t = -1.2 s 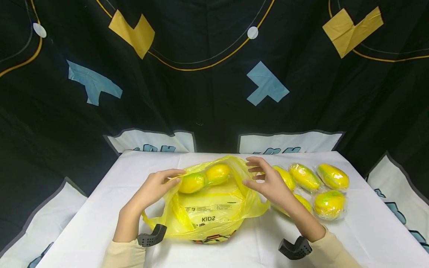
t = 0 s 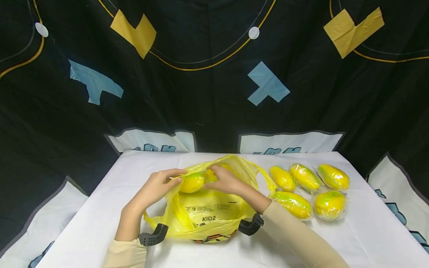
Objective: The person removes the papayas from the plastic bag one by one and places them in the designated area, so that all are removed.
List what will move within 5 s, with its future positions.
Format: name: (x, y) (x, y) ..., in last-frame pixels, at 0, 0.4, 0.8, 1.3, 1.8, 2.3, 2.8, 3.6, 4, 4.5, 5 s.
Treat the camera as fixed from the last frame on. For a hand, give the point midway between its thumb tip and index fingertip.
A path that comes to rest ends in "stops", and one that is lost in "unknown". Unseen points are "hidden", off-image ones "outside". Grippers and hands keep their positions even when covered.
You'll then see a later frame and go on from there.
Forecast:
yellow-green wrapped papaya: (192, 182) (193, 182) (192, 183) (192, 184) (194, 185) (198, 188) (207, 192) (225, 195) (240, 200) (260, 210) (271, 216)
right hand: (201, 176) (196, 182) (194, 185) (190, 183) (191, 181) (198, 184) (206, 187) (226, 192) (243, 198) (264, 208) (275, 214)

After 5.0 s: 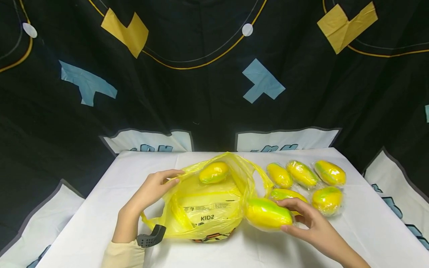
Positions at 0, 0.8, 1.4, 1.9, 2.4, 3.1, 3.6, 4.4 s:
yellow-green wrapped papaya: (268, 214) (277, 226) (283, 219) stops
right hand: (272, 212) (281, 223) (285, 217) (284, 215) (284, 215) (282, 205) (266, 194) (233, 175)

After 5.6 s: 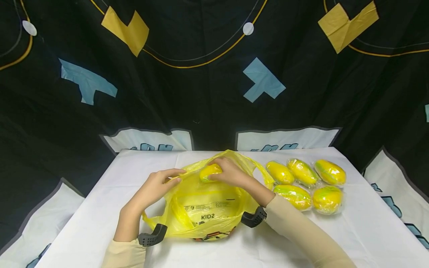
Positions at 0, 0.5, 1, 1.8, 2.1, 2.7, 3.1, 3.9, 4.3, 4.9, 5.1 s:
yellow-green wrapped papaya: (213, 172) (211, 173) (207, 175) (204, 179) (203, 181) (203, 183) (208, 185) (227, 187) (235, 194) (256, 200) (266, 200)
right hand: (204, 170) (202, 171) (204, 173) (202, 178) (201, 179) (201, 182) (203, 183) (223, 186) (231, 191) (250, 197) (260, 199)

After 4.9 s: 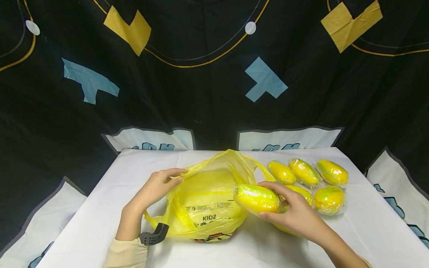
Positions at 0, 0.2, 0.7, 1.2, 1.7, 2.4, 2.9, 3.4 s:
yellow-green wrapped papaya: (257, 199) (268, 200) (293, 203) (315, 206) (328, 218) (327, 222) stops
right hand: (252, 197) (261, 199) (285, 200) (310, 203) (322, 216) (320, 221) stops

